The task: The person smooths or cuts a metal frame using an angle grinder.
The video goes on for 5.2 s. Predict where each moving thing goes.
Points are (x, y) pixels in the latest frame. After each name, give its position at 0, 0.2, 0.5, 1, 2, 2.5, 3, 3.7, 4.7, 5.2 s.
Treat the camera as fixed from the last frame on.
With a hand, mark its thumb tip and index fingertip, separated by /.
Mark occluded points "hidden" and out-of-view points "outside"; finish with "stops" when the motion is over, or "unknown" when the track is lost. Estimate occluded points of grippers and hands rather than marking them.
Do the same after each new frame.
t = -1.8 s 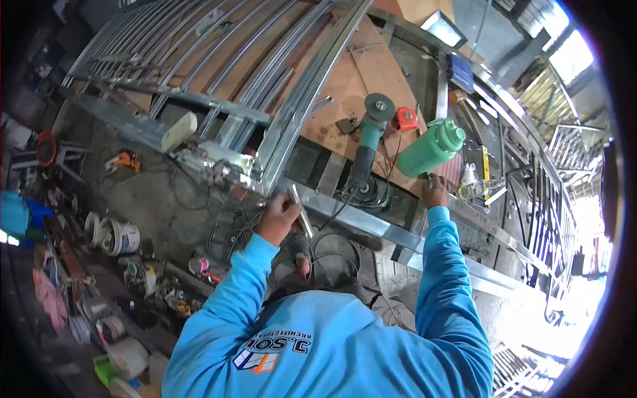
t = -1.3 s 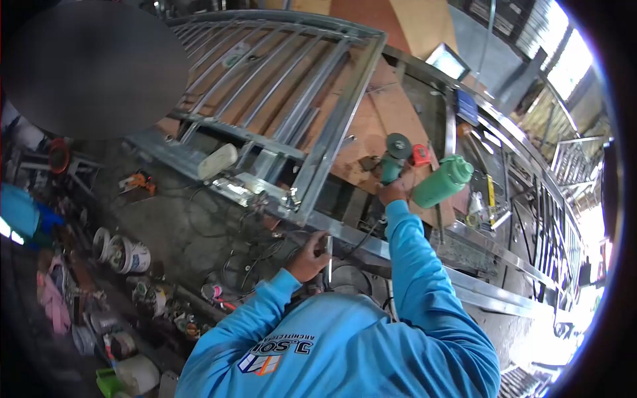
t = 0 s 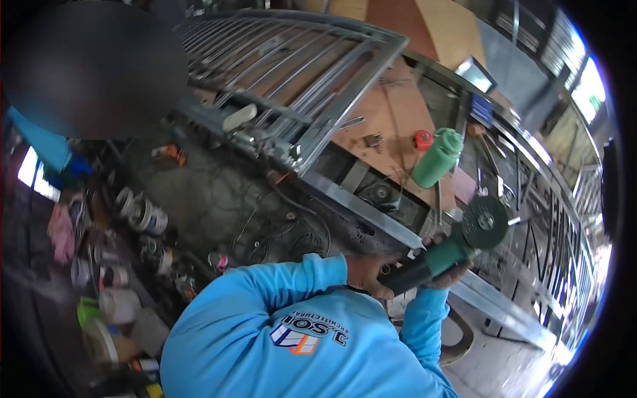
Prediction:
green angle grinder: (445, 255) (447, 274) (437, 279) (403, 278) (407, 238) (396, 229) (399, 232) (399, 231) (478, 206) (443, 239)
short shiny metal tube: hidden hidden (359, 219) (369, 173) (379, 156) stops
left hand: (388, 300)/(410, 263) (388, 319)/(416, 281) (367, 199)/(372, 195) (375, 157)/(371, 149) (238, 169)/(236, 171) (239, 102)/(239, 101) (247, 102)/(243, 107) (243, 117)/(231, 101) (309, 246)/(310, 247) (369, 232)/(371, 222)
right hand: (473, 266)/(454, 228) (471, 288)/(452, 246) (457, 292)/(442, 257) (418, 298)/(414, 266) (429, 244)/(416, 221) (417, 236)/(405, 214) (418, 245)/(410, 221) (423, 234)/(417, 210) (506, 217)/(491, 175) (482, 256)/(452, 213)

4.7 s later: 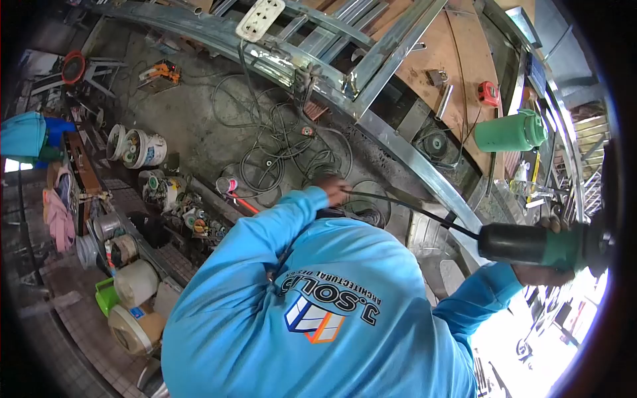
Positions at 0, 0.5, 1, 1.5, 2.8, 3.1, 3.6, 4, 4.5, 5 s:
green angle grinder: (552, 248) (518, 275) (541, 337) (516, 291) (537, 318) (490, 261) (475, 263) (473, 256) (478, 269) (480, 306)
white power strip: (260, 18) (260, 18) (260, 18) (260, 18) (260, 18) (260, 18) (258, 17) (256, 26) (257, 26) (271, 28)
left hand: (348, 196)/(347, 194) (453, 239)/(457, 224) (364, 189)/(354, 182) (536, 255)/(541, 241) (192, 118)/(184, 126) (234, 24)/(234, 26) (255, 7)/(246, 9) (258, 3)/(245, 7) (271, 4)/outside outside
right hand: (566, 280)/(573, 225) (537, 304)/(533, 247) (535, 365)/(560, 332) (522, 326)/(540, 268) (554, 325)/(564, 294) (510, 279)/(506, 242) (495, 276)/(486, 240) (494, 264)/(482, 236) (498, 281)/(488, 251) (499, 319)/(493, 289)

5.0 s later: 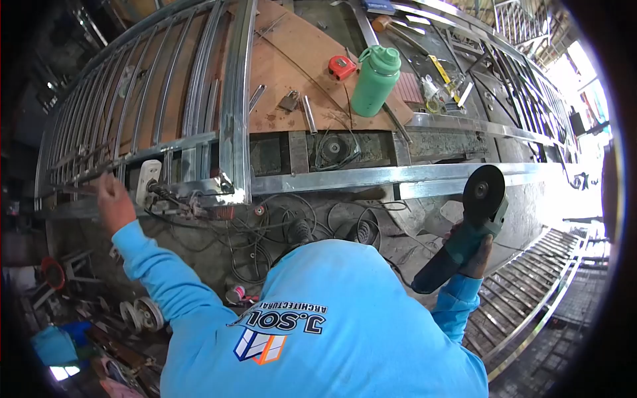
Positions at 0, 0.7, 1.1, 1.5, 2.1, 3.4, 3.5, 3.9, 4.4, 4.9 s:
green angle grinder: (464, 242) (454, 244) (445, 244) (460, 261) (458, 239) (449, 231) stops
short shiny metal tube: (309, 114) (309, 114) (308, 107) (348, 150) (404, 186) stops
left hand: (114, 180)/(103, 171) (103, 218)/(103, 212) (320, 106)/(306, 102) (356, 145)/(343, 124) (404, 170)/(399, 168) stops
right hand: (491, 238)/(467, 216) (482, 231)/(459, 215) (471, 239)/(450, 218) (478, 257)/(462, 239) (468, 227)/(452, 218) (452, 217)/(441, 214) stops

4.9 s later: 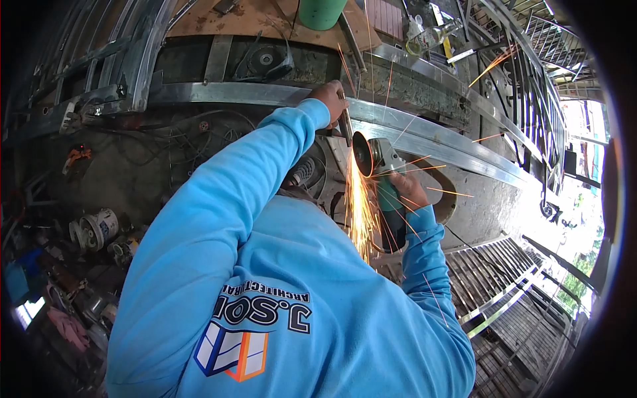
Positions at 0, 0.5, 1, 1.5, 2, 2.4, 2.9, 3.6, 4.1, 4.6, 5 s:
green angle grinder: (387, 192) (388, 189) (388, 187) (389, 185) (388, 181) (389, 185) (398, 194) (391, 187) (392, 184) stops
right hand: (392, 175)/(382, 169) (392, 174)/(383, 166) (391, 171)/(385, 163) (391, 170)/(383, 164) (395, 165)/(383, 159) (392, 171)/(384, 163) (412, 183)/(394, 178) (400, 173)/(387, 171) (397, 169)/(388, 169) (397, 169)/(388, 165) (398, 165)/(389, 162)

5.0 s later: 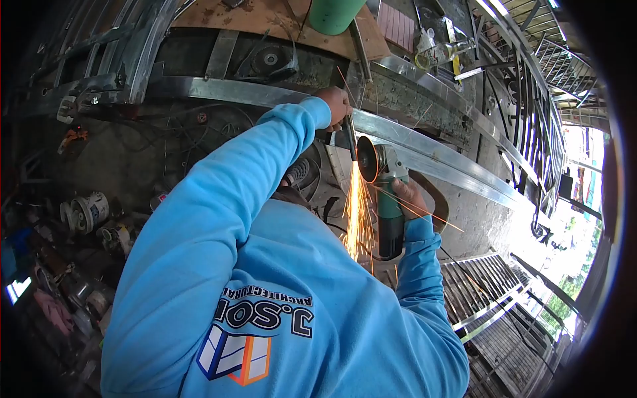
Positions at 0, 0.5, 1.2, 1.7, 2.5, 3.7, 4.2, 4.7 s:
right hand: (394, 182)/(385, 176) (394, 181)/(385, 171) (392, 179)/(385, 171) stops

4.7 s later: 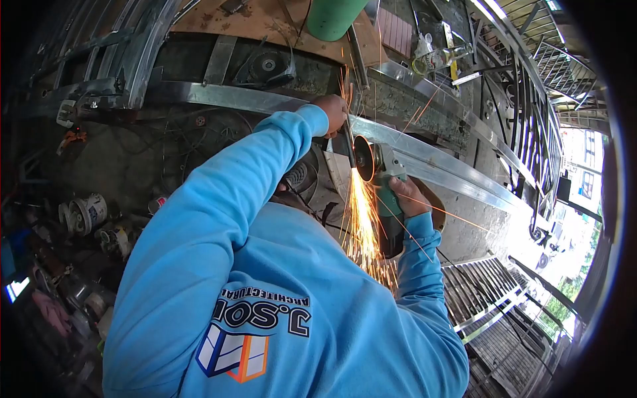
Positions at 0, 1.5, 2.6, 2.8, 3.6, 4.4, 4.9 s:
green angle grinder: (386, 195) (387, 192) (387, 190) (386, 190) (388, 189) (389, 187) (402, 205)
right hand: (392, 179)/(383, 172) (392, 176)/(382, 168) (393, 172)/(382, 162) (393, 172)/(382, 163) (392, 171)/(381, 163) (392, 170)/(381, 164) (420, 196)/(402, 188)

